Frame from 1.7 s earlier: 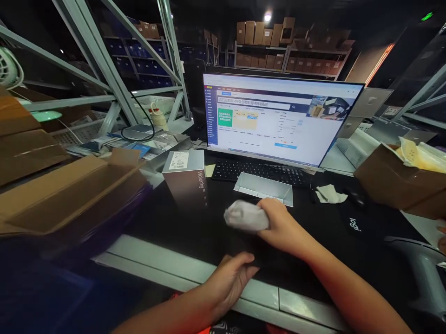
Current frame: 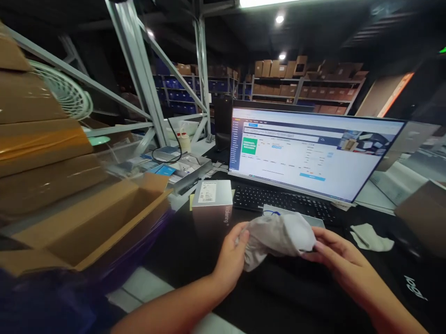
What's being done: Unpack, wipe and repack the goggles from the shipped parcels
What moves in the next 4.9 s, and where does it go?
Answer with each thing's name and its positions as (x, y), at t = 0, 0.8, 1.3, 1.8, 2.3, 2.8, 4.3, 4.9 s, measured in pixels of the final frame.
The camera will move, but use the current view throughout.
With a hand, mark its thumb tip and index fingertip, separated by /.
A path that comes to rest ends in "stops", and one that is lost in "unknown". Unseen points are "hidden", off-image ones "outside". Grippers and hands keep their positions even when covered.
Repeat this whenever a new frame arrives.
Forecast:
grey drawstring pouch: (275, 237) (246, 235) (235, 249) (226, 248) stops
clear goggles: hidden (330, 219) (310, 209) (329, 204) (330, 209) (315, 223) (312, 214) (314, 216)
white paper slip: hidden (357, 312) (357, 312) outside (310, 274) (294, 266) stops
pale cleaning cloth: (371, 238) (371, 238) (371, 238) (371, 238) (371, 238) (371, 238) (369, 234) (381, 227)
left hand: (251, 229)/(253, 225) (238, 237)/(243, 224) (270, 293)/(286, 276) outside (306, 281)/(308, 266) (293, 237)/(300, 209) (299, 214)/(285, 209) (296, 219)/(290, 196)
right hand: (314, 243)/(301, 229) (367, 222)/(357, 221) (332, 223)/(326, 221) (358, 215)/(355, 215) (365, 222)/(362, 221) (350, 231)/(343, 222) (381, 230)/(384, 228) (387, 221)/(388, 225)

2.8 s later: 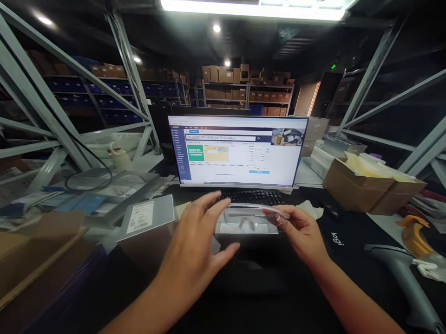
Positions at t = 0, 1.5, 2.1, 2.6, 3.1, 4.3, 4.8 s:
clear goggles: (251, 219) (248, 211) (249, 212) (241, 207) (229, 208) (248, 214) (242, 212)
pale cleaning cloth: (311, 210) (307, 210) (312, 202) (302, 198) (230, 231) (251, 242) (242, 244)
left hand: (233, 239)/(234, 210) (234, 215)/(225, 213) (232, 221)/(228, 199) (227, 215)/(224, 199) (229, 224)/(223, 195) (246, 242)/(244, 209) (245, 239)/(239, 205)
right hand: (276, 217)/(271, 211) (314, 204)/(316, 201) (316, 196)/(317, 199) (313, 189)/(315, 192) (237, 238)/(235, 246) (250, 219)/(276, 234) (236, 233)/(264, 250)

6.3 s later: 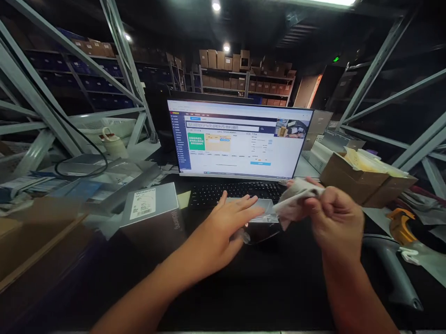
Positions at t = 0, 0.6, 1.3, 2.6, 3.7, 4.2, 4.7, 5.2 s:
clear goggles: (261, 225) (250, 229) (250, 238) (261, 250) (256, 253) (256, 229) (256, 213) (273, 240)
pale cleaning cloth: (294, 201) (272, 232) (265, 249) (282, 262) (282, 267) (257, 249) (277, 238) (296, 228)
left hand: (232, 233)/(263, 211) (238, 227)/(250, 212) (237, 227)/(248, 219) (244, 237)/(256, 229) (241, 239)/(256, 232) (249, 235)/(262, 224) (255, 239)/(252, 219) (254, 254)/(278, 240)
right hand: (318, 195)/(339, 217) (268, 228)/(294, 235) (270, 247)/(296, 244) (287, 271)/(318, 268) (284, 281)/(313, 271) (251, 243)/(278, 255) (245, 234)/(267, 250) (286, 205)/(312, 211)

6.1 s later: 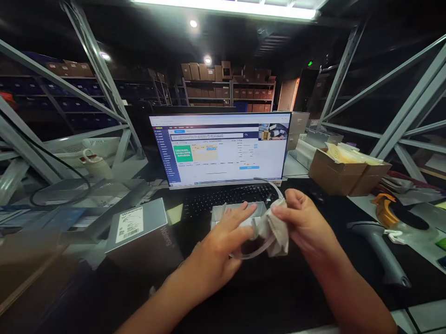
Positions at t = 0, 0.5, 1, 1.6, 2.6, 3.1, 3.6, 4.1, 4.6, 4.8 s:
clear goggles: (256, 238) (243, 216) (244, 220) (245, 218) (248, 245) (254, 249) (258, 249) (246, 248) (244, 252) (250, 257)
pale cleaning cloth: (275, 229) (245, 236) (263, 223) (246, 239) (279, 204) (275, 198) (282, 208) (262, 249) (257, 252) (266, 256)
left hand: (232, 246)/(256, 237) (233, 234)/(239, 223) (243, 235)/(249, 232) (238, 232)/(243, 224) (228, 246)/(231, 253) (231, 248)/(236, 252) (235, 250)/(239, 248) (242, 243)/(244, 244) (239, 244)/(240, 245) (243, 250)/(240, 252)
right hand: (269, 212)/(297, 214) (239, 226)/(269, 239) (265, 205)/(288, 206) (240, 227)/(272, 243) (290, 195)/(313, 205) (285, 191)/(289, 197) (280, 184)/(285, 191) (261, 252)/(267, 243) (272, 250)/(286, 242) (278, 257)/(294, 244)

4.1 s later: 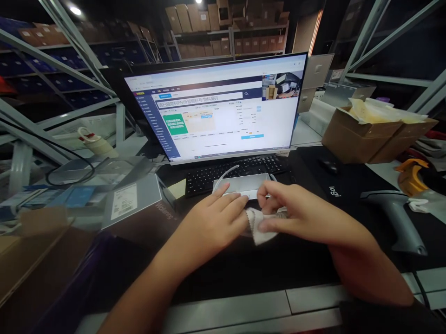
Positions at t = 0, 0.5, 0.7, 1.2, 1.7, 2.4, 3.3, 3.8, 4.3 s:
clear goggles: (245, 223) (242, 227) (248, 232) (246, 233) (242, 234) (242, 218) (224, 191) (235, 195) (239, 196)
pale cleaning cloth: (261, 225) (255, 229) (266, 232) (266, 231) (258, 233) (288, 173) (234, 201) (257, 202) (262, 197)
left hand: (240, 218)/(242, 218) (237, 219)/(238, 220) (241, 226)/(238, 226) (235, 231)/(235, 228) (237, 237)/(239, 228) (224, 217)/(223, 218) (223, 203)/(225, 191) (241, 218)/(238, 209) (246, 217)/(244, 210)
right hand: (260, 228)/(267, 219) (273, 225)/(290, 219) (279, 232)/(299, 221) (275, 240)/(302, 212) (263, 246)/(289, 221) (290, 182)/(316, 173) (224, 206)/(254, 219) (254, 193)/(282, 199) (263, 176)/(268, 176)

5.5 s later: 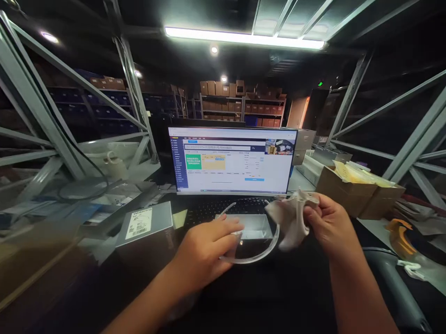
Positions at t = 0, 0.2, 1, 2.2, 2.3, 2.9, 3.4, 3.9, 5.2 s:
clear goggles: (249, 248) (252, 258) (245, 265) (242, 262) (240, 267) (240, 263) (235, 240) (208, 236) (227, 232)
pale cleaning cloth: (291, 220) (277, 236) (270, 264) (244, 237) (254, 261) (250, 269) (295, 197) (270, 209) (246, 270)
left hand: (230, 245)/(238, 249) (234, 256)/(241, 259) (235, 258)/(235, 261) (232, 256)/(232, 261) (236, 257)/(238, 262) (237, 259)/(237, 262) (218, 246)/(216, 241) (200, 208)/(229, 225) (222, 232)/(228, 233)
right hand: (300, 207)/(306, 213) (273, 231)/(296, 240) (271, 264)/(292, 256) (261, 265)/(260, 268) (261, 260)/(258, 272) (257, 275)/(287, 256) (305, 198)/(322, 206) (278, 204)/(284, 207) (243, 266)/(267, 248)

